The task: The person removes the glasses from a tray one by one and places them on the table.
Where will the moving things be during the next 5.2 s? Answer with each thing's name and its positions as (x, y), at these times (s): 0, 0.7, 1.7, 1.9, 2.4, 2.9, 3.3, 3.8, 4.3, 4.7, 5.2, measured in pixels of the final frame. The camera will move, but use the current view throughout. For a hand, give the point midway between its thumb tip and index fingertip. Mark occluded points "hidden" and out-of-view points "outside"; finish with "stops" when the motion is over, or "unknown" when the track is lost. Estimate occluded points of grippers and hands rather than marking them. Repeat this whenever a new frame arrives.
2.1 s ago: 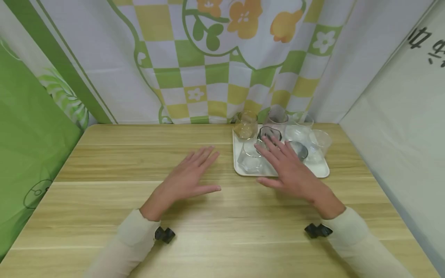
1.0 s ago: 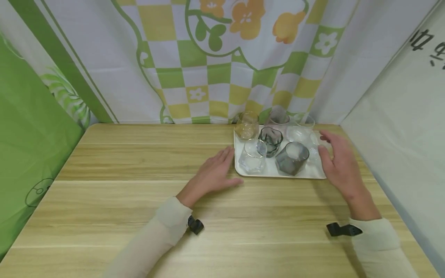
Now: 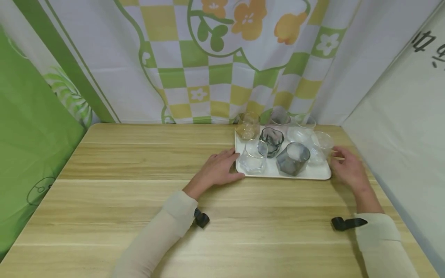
white rectangular tray: (282, 154) (281, 154) (272, 155) (268, 155) (256, 154) (249, 152) stops
clear faceted glass with gold rim: (254, 157) (254, 157) (244, 158) (238, 159) (227, 157) (220, 156) stops
amber glass: (248, 127) (248, 127) (239, 127) (235, 128) (224, 128) (218, 127) stops
dark green patterned glass: (271, 143) (271, 143) (261, 144) (257, 144) (246, 143) (239, 142) stops
left hand: (245, 163) (244, 164) (235, 166) (229, 167) (219, 166) (211, 164) (210, 163) (211, 160) (219, 152) (222, 150) (225, 151)
right hand: (333, 152) (328, 161) (319, 162) (314, 162) (302, 161) (295, 159) stops

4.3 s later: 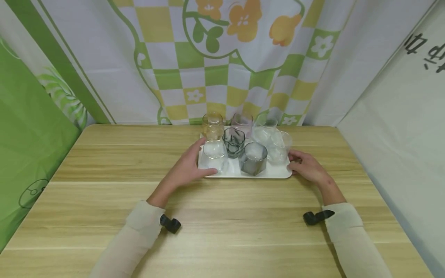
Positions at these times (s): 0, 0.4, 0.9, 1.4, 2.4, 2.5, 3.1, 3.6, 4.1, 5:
clear faceted glass with gold rim: (215, 158) (215, 157) (214, 157) (212, 156) (182, 141) (177, 140) (145, 133) (126, 131) (116, 132) (116, 134)
left hand: (215, 153) (219, 152) (221, 152) (220, 153) (189, 139) (184, 138) (151, 128) (131, 125) (121, 125) (120, 128)

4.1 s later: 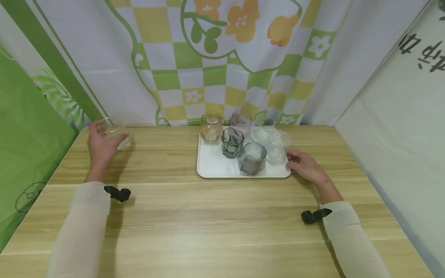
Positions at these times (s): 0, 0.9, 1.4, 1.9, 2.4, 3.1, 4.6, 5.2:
left hand: (119, 126) (117, 129) (117, 130) (118, 119) (149, 120) (192, 129) (213, 124) (214, 124)

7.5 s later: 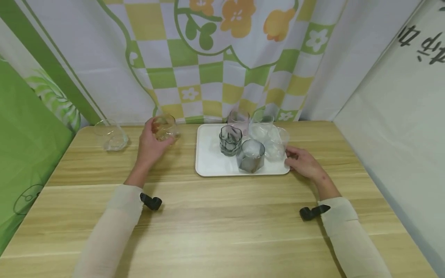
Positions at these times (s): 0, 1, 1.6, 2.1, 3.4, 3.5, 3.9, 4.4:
amber glass: (165, 129) (141, 130) stops
left hand: (169, 127) (143, 127) (141, 128) (141, 129) (140, 124) (141, 121) (167, 125) (196, 134)

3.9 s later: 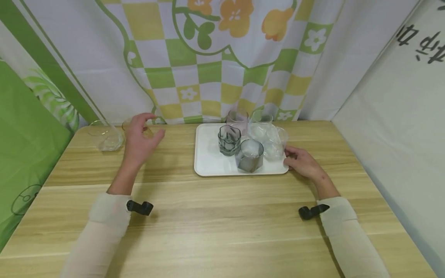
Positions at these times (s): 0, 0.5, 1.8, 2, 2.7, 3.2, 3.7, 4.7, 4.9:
dark green patterned glass: (229, 141) (229, 141) (229, 141) (229, 141) (229, 141) (229, 141) (227, 142) (223, 144) (220, 143)
left hand: (165, 124) (194, 134) (226, 136) (229, 136) (230, 136) (230, 136) (231, 137) (228, 139) (225, 139)

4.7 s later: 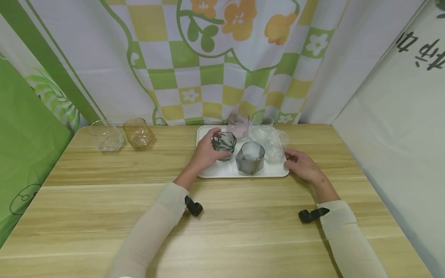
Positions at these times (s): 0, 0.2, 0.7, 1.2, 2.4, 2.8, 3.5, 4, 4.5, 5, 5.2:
dark green patterned glass: (224, 146) (221, 145) (209, 140) (189, 134) (167, 131) (164, 131) stops
left hand: (229, 141) (226, 141) (215, 136) (196, 129) (172, 126) (169, 127) (166, 129) (166, 129) (166, 129) (168, 128) (171, 127)

